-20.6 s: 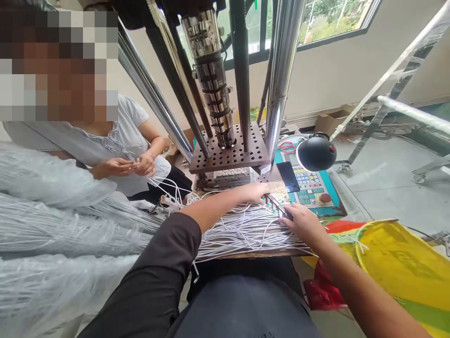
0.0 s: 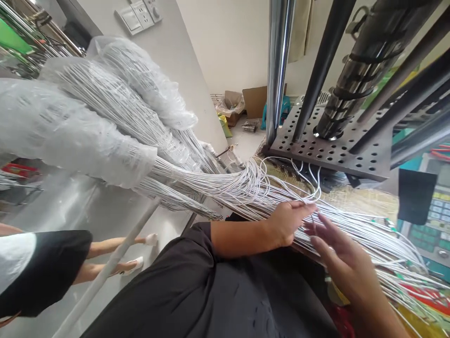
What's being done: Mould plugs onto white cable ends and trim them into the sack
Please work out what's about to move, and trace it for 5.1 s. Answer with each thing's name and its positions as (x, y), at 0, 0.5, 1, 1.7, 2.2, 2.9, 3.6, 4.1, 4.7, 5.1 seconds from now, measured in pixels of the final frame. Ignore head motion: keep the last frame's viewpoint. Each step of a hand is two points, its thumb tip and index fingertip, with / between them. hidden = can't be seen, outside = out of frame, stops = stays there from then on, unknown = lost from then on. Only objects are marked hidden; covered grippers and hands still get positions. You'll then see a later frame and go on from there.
small bunch of white cables with green tips: (305, 207) (281, 187) (283, 193) (307, 212) (353, 231) (402, 243) outside (428, 262) (435, 267) outside
left hand: (314, 198)/(312, 205) (281, 203)/(285, 190) (284, 204)/(287, 197) (306, 224)/(308, 224) (335, 235)/(339, 239) (394, 252)/(377, 247) outside/(417, 272) outside/(408, 265) (440, 275)/(402, 269) outside
right hand: (316, 237)/(319, 214) (365, 231)/(351, 226) (365, 238)/(354, 236) (401, 241)/(385, 227) outside (420, 313)/(431, 303) outside outside outside outside

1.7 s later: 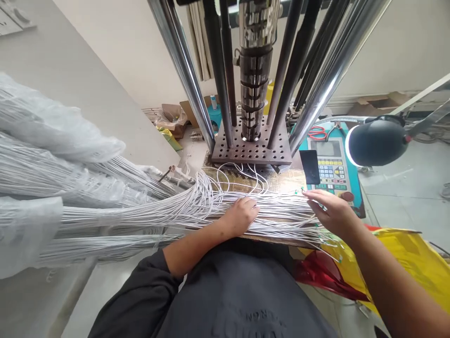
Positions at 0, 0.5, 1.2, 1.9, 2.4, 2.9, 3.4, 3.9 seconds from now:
small bunch of white cables with green tips: (255, 203) (286, 206) (309, 203) (336, 212) (320, 211) (323, 213) (359, 217) (367, 221)
left hand: (256, 213)/(258, 213) (277, 214)/(280, 215) (307, 211)/(299, 211) (343, 221)/(318, 220) (331, 218)/(312, 218) (324, 218)/(311, 222) (379, 229)/(350, 227) (391, 236)/(371, 234)
right hand: (308, 202)/(299, 196) (351, 254)/(355, 247) (327, 245)/(327, 237) (385, 220)/(371, 204) (350, 214)/(333, 200) (405, 229)/(358, 200) (417, 218)/(359, 204) outside/(430, 208)

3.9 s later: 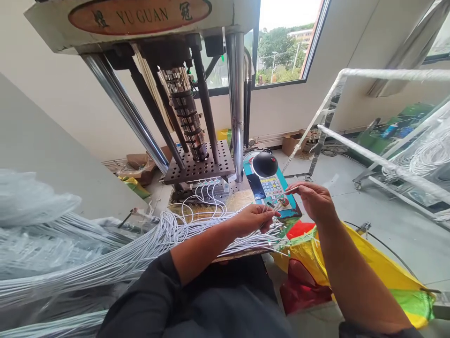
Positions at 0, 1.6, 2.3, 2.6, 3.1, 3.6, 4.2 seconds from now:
small bunch of white cables with green tips: (271, 208) (217, 219) (236, 223) (236, 222) (236, 227) (235, 228) (234, 221)
left hand: (278, 212)/(280, 218) (221, 218)/(217, 229) (238, 225)/(241, 227) (239, 222)/(233, 232) (237, 230)/(239, 233) (236, 230)/(239, 232) (236, 220)/(232, 229)

